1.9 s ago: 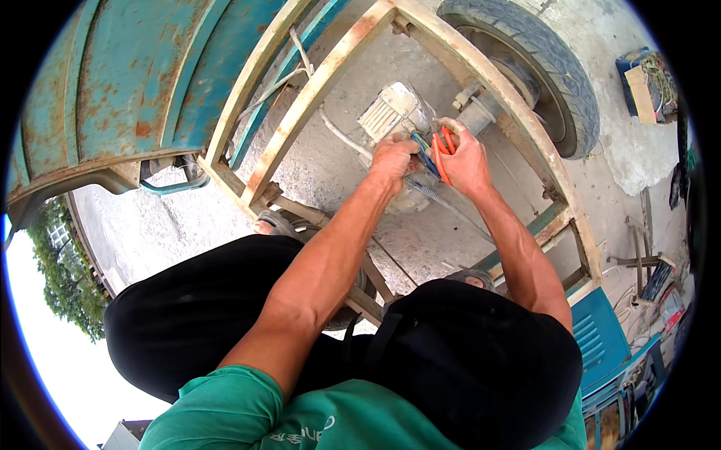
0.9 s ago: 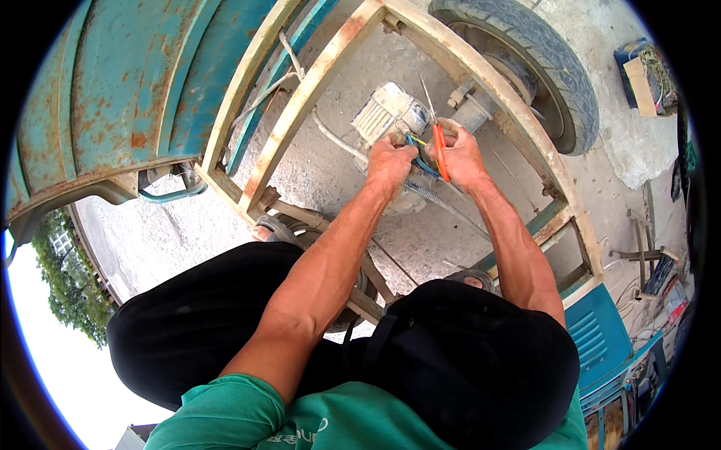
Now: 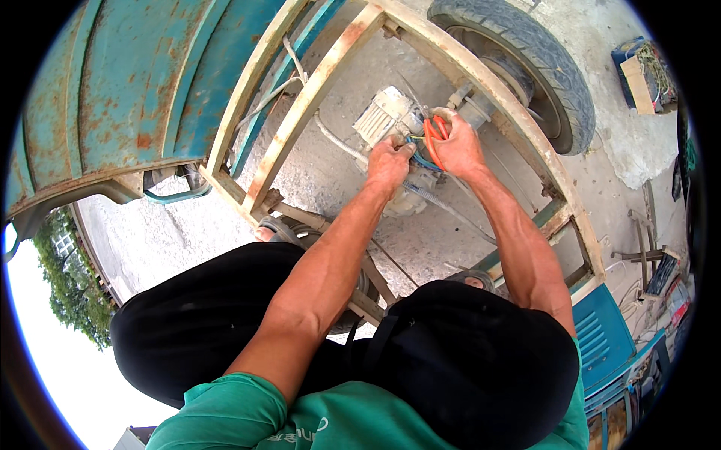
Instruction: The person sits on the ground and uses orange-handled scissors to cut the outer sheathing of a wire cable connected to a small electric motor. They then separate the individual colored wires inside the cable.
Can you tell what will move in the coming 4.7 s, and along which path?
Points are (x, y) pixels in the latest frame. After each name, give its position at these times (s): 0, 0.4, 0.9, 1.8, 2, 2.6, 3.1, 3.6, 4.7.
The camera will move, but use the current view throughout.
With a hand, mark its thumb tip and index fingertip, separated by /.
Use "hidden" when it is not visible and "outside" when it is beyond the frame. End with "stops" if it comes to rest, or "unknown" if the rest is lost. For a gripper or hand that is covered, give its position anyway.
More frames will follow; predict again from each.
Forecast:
orange-handled scissors: (427, 124) (430, 129) (444, 185) (444, 177) (443, 177) (443, 172) (477, 167) (448, 180) (440, 179)
right hand: (427, 135)/(437, 112) (426, 141)/(441, 119) (433, 190)/(435, 194) (438, 174)/(433, 190) (433, 174)/(438, 192) (431, 170)/(443, 194) (457, 173)/(486, 201) (432, 183)/(450, 202) (429, 175)/(435, 198)

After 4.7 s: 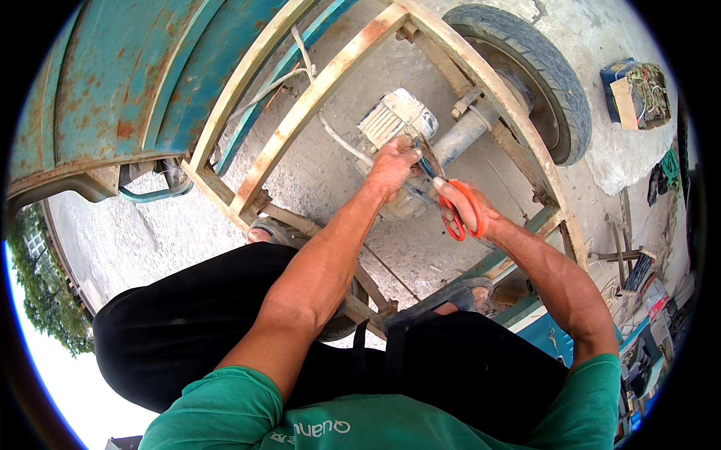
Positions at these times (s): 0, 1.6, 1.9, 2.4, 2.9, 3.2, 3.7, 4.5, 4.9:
orange-handled scissors: (446, 184) (459, 167) (459, 175) (455, 183) (455, 175) (455, 176) stops
left hand: (419, 150)/(423, 144) (416, 136)/(403, 142) (414, 140)/(406, 145) (414, 145)/(413, 146) (414, 145)/(413, 145) (418, 147)/(417, 147) (424, 152)/(421, 153) stops
right hand: (437, 180)/(439, 202) (443, 173)/(460, 189) (443, 180)/(457, 193) (441, 185)/(451, 199) (443, 173)/(458, 196) (446, 176)/(463, 198) (447, 179)/(464, 199) (446, 182)/(462, 201) (443, 184)/(460, 202)

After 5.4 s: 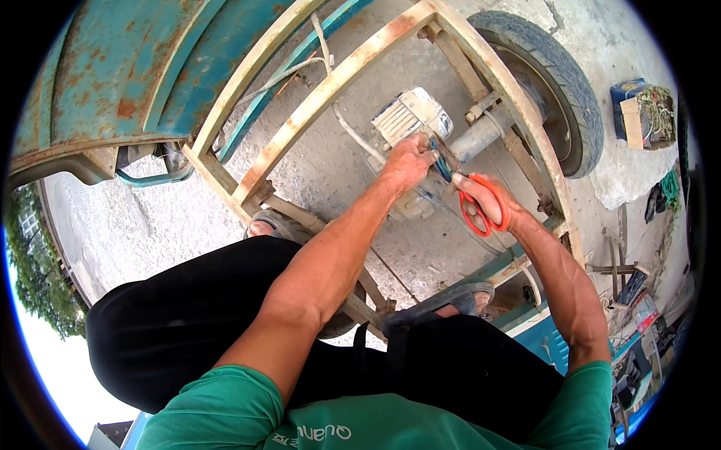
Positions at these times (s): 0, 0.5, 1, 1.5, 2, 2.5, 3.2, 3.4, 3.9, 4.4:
orange-handled scissors: (464, 178) (466, 137) (485, 156) (472, 175) (465, 187) (464, 186) (462, 188) (462, 186) (471, 164) (468, 151)
left hand: (434, 155)/(430, 154) (435, 155)/(430, 153) (433, 140)/(417, 145) (424, 140)/(417, 145) (424, 146)/(419, 146) (421, 145)/(418, 147) (421, 144)/(417, 144) (422, 144)/(420, 145) (422, 144)/(421, 146) (426, 138)/(414, 142)
right hand: (454, 177)/(460, 198) (453, 141)/(460, 163) (468, 161)/(481, 177) (458, 185)/(466, 194) (453, 196)/(457, 203) (452, 199)/(457, 199) (449, 194)/(457, 195) (449, 191)/(454, 203) (455, 172)/(466, 180) (453, 159)/(468, 150)

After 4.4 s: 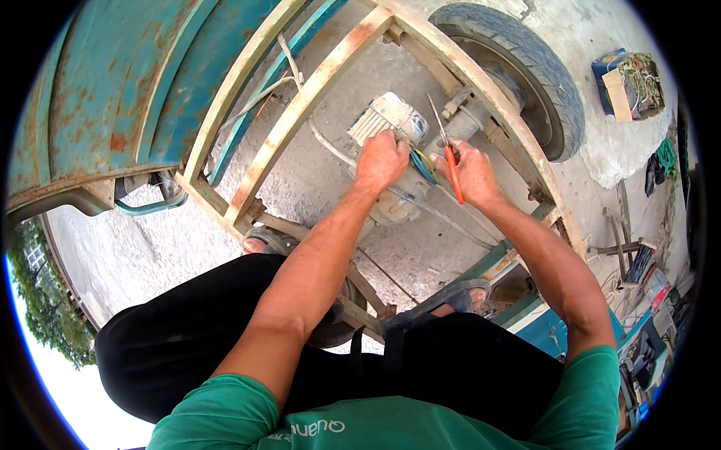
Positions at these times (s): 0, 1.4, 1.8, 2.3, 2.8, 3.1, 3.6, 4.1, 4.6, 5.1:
orange-handled scissors: (447, 148) (431, 136) (433, 134) (442, 184) (438, 178) (434, 168) (441, 163) (444, 139) (448, 164) (450, 171)
right hand: (433, 158)/(448, 148) (424, 149)/(437, 131) (432, 145)/(442, 127) (427, 189)/(435, 199) (426, 178)/(434, 199) (421, 164)/(432, 195) (424, 170)/(448, 191) (429, 153)/(451, 172) (434, 177)/(452, 160) (437, 185)/(448, 171)

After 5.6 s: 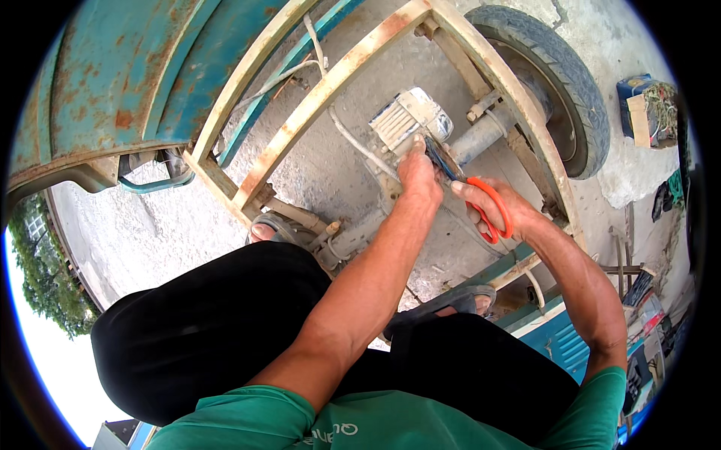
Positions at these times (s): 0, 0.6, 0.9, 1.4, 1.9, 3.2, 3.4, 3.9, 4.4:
orange-handled scissors: (465, 181) (459, 180) (455, 175) (458, 165) (480, 137) (452, 128) (455, 127) stops
left hand: (414, 136)/(429, 140) (417, 135)/(431, 138) (417, 136)/(431, 138) (420, 133)/(427, 137) (428, 141)/(431, 144) (420, 144)/(415, 145) (433, 154)/(426, 154) stops
right hand: (453, 185)/(466, 203) (442, 179)/(454, 199) (441, 178)/(460, 200) (441, 170)/(465, 194) (459, 153)/(476, 153) (441, 140)/(461, 121) (440, 142)/(460, 124) (441, 154)/(456, 131) (443, 154)/(455, 129)

